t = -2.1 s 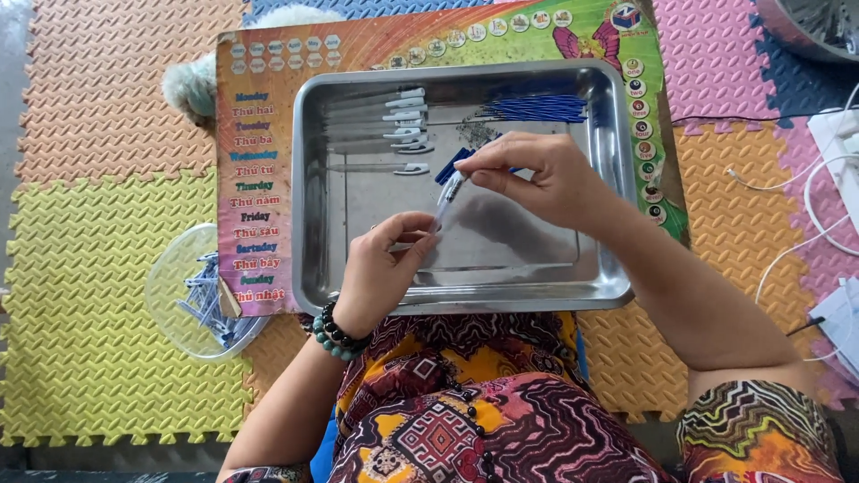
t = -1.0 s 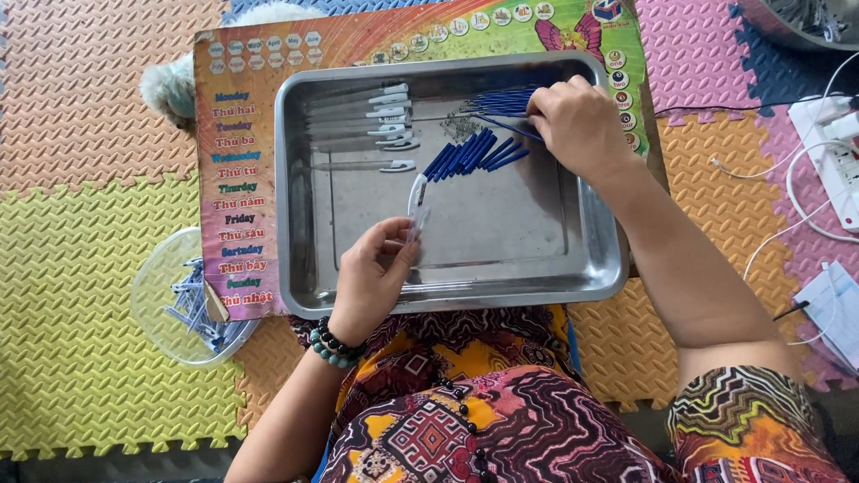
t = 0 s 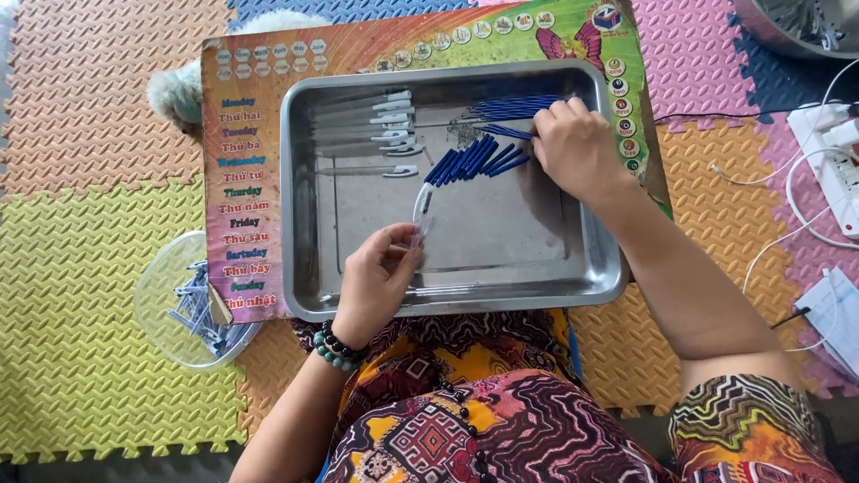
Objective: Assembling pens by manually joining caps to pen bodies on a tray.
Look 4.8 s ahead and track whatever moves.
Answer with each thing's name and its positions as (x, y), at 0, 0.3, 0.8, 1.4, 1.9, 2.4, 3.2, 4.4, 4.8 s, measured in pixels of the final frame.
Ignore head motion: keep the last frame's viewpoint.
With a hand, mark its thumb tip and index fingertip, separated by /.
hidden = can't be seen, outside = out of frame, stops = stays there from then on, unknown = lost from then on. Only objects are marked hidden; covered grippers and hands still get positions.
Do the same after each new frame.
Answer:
thin blue ink refill: (505, 130) (506, 135) (486, 165) (482, 171) (446, 192) hidden hidden hidden hidden
short blue pen cap: (510, 165) (510, 165) hidden hidden hidden (502, 169) (458, 189) (445, 179) (443, 178)
right hand: (537, 138)/(545, 130) (538, 141)/(545, 136) (501, 157)/(493, 153) (495, 158)/(485, 151) (461, 176)/(436, 177) (512, 174)/(515, 164) (460, 186)/(455, 177) (454, 174)/(452, 163) (447, 176)/(447, 175)

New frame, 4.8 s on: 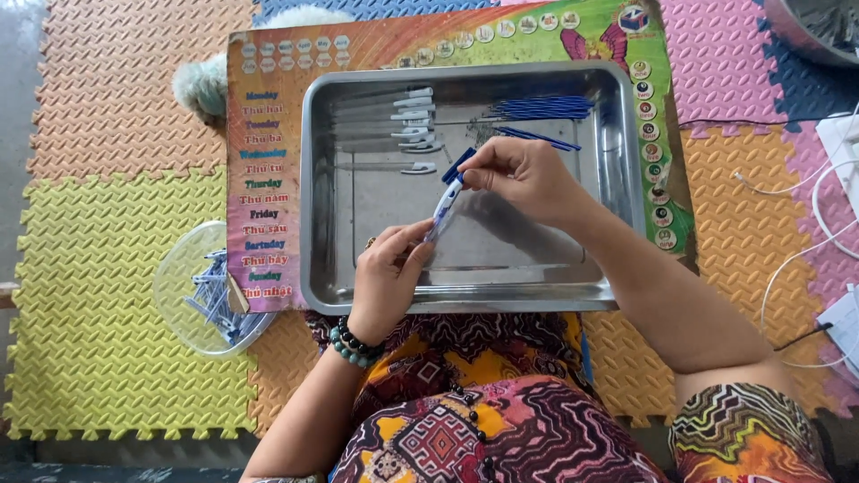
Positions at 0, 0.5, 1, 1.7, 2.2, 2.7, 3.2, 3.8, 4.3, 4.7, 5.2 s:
clear pen barrel with white clip: (391, 168) (391, 168) (391, 168) (391, 168) (388, 184) (438, 218) (439, 230) (435, 230) (432, 229) (437, 229) (441, 233)
thin blue ink refill: hidden hidden hidden hidden hidden hidden hidden (532, 119) (530, 122) (519, 158) (509, 159)
left hand: (429, 245)/(432, 220) (427, 246)/(431, 222) (335, 241)/(329, 230) (228, 192)/(212, 175) (383, 183)/(380, 177) (432, 232)/(440, 221) (433, 241)/(443, 234) (430, 241)/(434, 228) (428, 240)/(433, 222) (430, 241)/(438, 223) (432, 243)/(440, 225)
right hand: (464, 175)/(464, 174) (464, 178)/(463, 181) (474, 154)/(463, 139) (453, 158)/(457, 156) (474, 151)/(470, 143) (461, 169)/(464, 156) (464, 187)/(462, 183) (552, 144)/(554, 137) (545, 135)/(546, 126) (530, 141)/(523, 150) (517, 138)/(508, 146)

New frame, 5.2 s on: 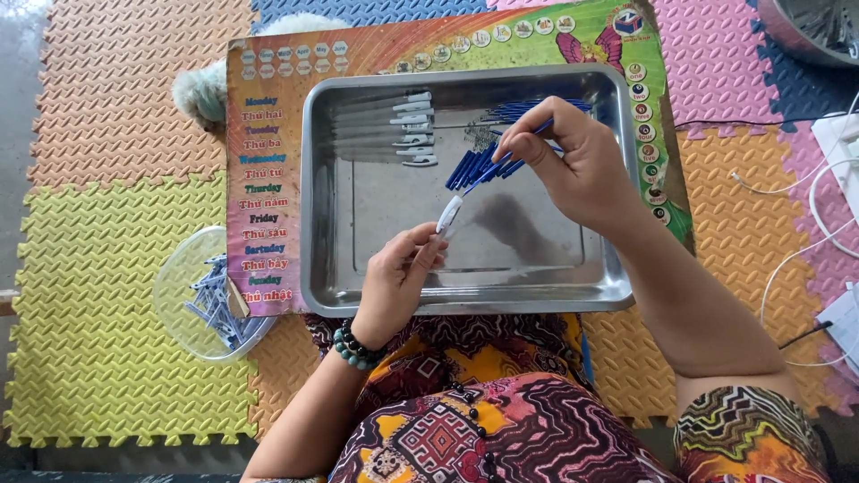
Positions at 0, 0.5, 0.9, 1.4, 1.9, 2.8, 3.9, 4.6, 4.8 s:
thin blue ink refill: (507, 157) (464, 174) hidden hidden hidden hidden hidden hidden hidden
right hand: (515, 136)/(507, 145) (458, 170)/(471, 145) (486, 120)/(480, 118) (470, 139)/(472, 126) (471, 119)/(468, 106) (444, 176)/(448, 165) (453, 172)/(455, 168) (524, 165)/(528, 156) (525, 169)/(533, 158)

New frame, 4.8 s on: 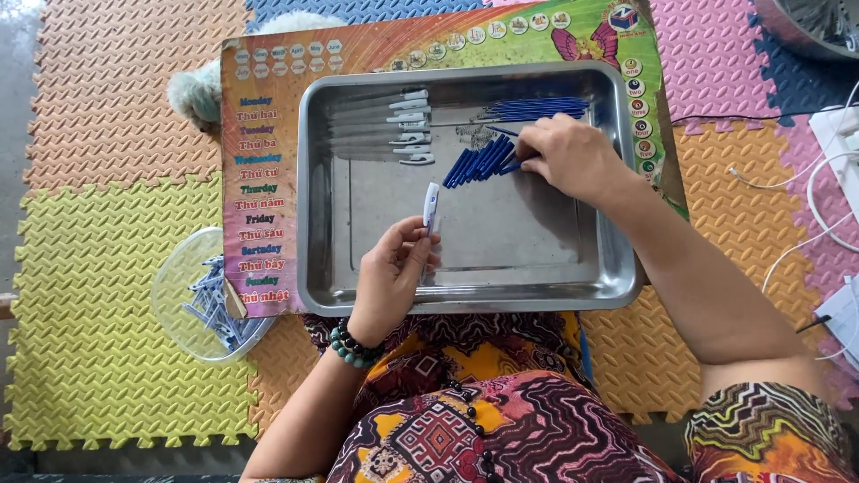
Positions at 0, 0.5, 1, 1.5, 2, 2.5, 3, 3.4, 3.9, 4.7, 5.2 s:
clear pen barrel with white clip: (389, 160) (389, 160) (389, 160) (389, 160) (389, 160) (389, 160) (389, 160) (389, 160) (389, 160) (424, 209) (435, 220)
thin blue ink refill: hidden hidden hidden hidden hidden (520, 132) (516, 131) (513, 130) (514, 132) (502, 107) (517, 95)
short blue pen cap: (514, 165) (462, 178) (457, 184) (443, 179) (433, 180) (435, 187) hidden hidden hidden hidden hidden
left hand: (424, 241)/(427, 221) (430, 242)/(432, 222) (431, 244)/(437, 225) (427, 243)/(432, 223) (426, 247)/(434, 227) (423, 246)/(430, 224) (289, 250)/(283, 239) (208, 294)/(191, 282) (352, 166)/(358, 157) (415, 237)/(422, 216) (428, 248)/(433, 227)
right hand: (522, 168)/(529, 157) (478, 171)/(475, 170) (467, 178)/(462, 167) (447, 163)/(446, 151) (437, 172)/(431, 164) (435, 187)/(438, 182) (485, 116)/(479, 97) (529, 118)/(533, 116) (544, 138)/(547, 135) (522, 74)/(534, 53) (530, 47)/(541, 36)

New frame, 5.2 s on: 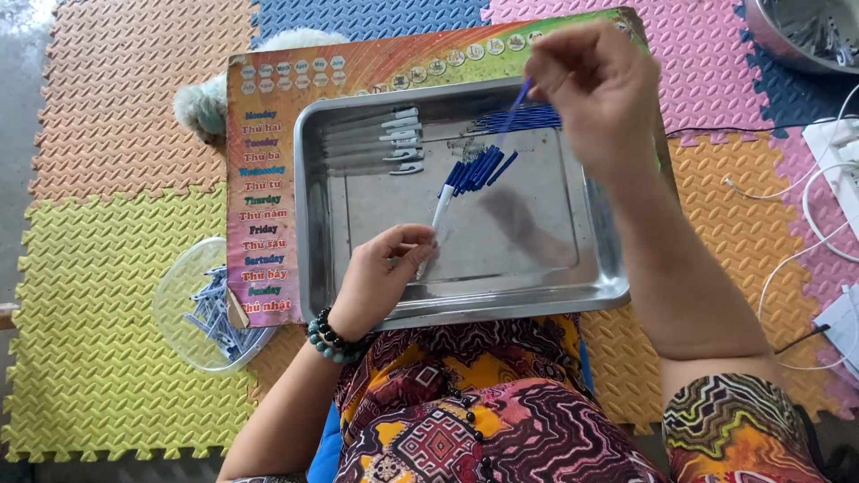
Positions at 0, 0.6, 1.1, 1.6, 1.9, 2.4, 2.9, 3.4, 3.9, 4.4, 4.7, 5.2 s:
clear pen barrel with white clip: (435, 228) (425, 234) (439, 236) (442, 242) (448, 246) (437, 237) (452, 244) (454, 240) (428, 236) (433, 236) stops
thin blue ink refill: (514, 110) hidden hidden (528, 132) (516, 108) (506, 127) (496, 146) (473, 175) hidden hidden hidden hidden
short blue pen cap: (503, 168) (503, 168) (503, 168) (503, 168) (503, 168) hidden hidden hidden (501, 171) (476, 129) (453, 185) (449, 190)
left hand: (428, 256)/(432, 236) (424, 256)/(426, 237) (434, 258)/(437, 237) (438, 268)/(442, 243) (442, 273)/(447, 246) (433, 263)/(436, 236) (446, 270)/(452, 245) (449, 267)/(454, 241) (426, 256)/(430, 233) (429, 258)/(432, 236) (430, 260)/(434, 238) (435, 262)/(439, 239)
right hand: (527, 66)/(537, 56) (517, 139)/(523, 136) (445, 187)/(447, 173) (559, 35)/(513, 28) (547, 23)/(502, 16) (454, 174)/(432, 164) (516, 64)/(475, 59) (472, 100)/(429, 106) (513, 173)/(517, 161) (495, 129)/(490, 115) (472, 163)/(462, 162) (450, 172)/(450, 158)

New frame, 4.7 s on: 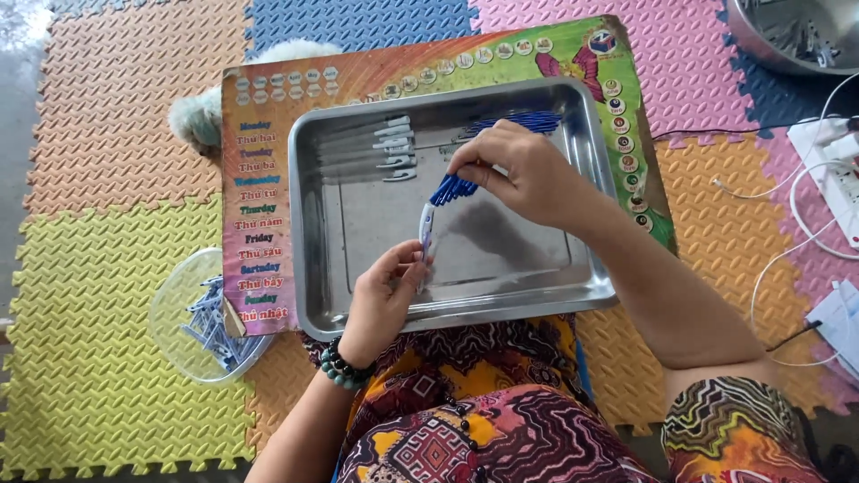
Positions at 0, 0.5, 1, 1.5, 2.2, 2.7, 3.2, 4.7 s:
clear pen barrel with white clip: (424, 246) (431, 245) (428, 238) (433, 239) (434, 242) (430, 243) (176, 286) hidden
left hand: (423, 266)/(427, 244) (429, 268)/(432, 245) (423, 261)/(427, 238) (426, 265)/(430, 241) (425, 267)/(429, 242) (423, 271)/(431, 247) (185, 298)/(175, 290) (375, 205)/(381, 175)
right hand: (461, 170)/(451, 170) (439, 180)/(439, 166) (447, 177)/(437, 170) (445, 182)/(436, 181) (444, 186)/(436, 186) (446, 182)/(432, 176) (482, 121)/(475, 111) (452, 125)/(441, 108)

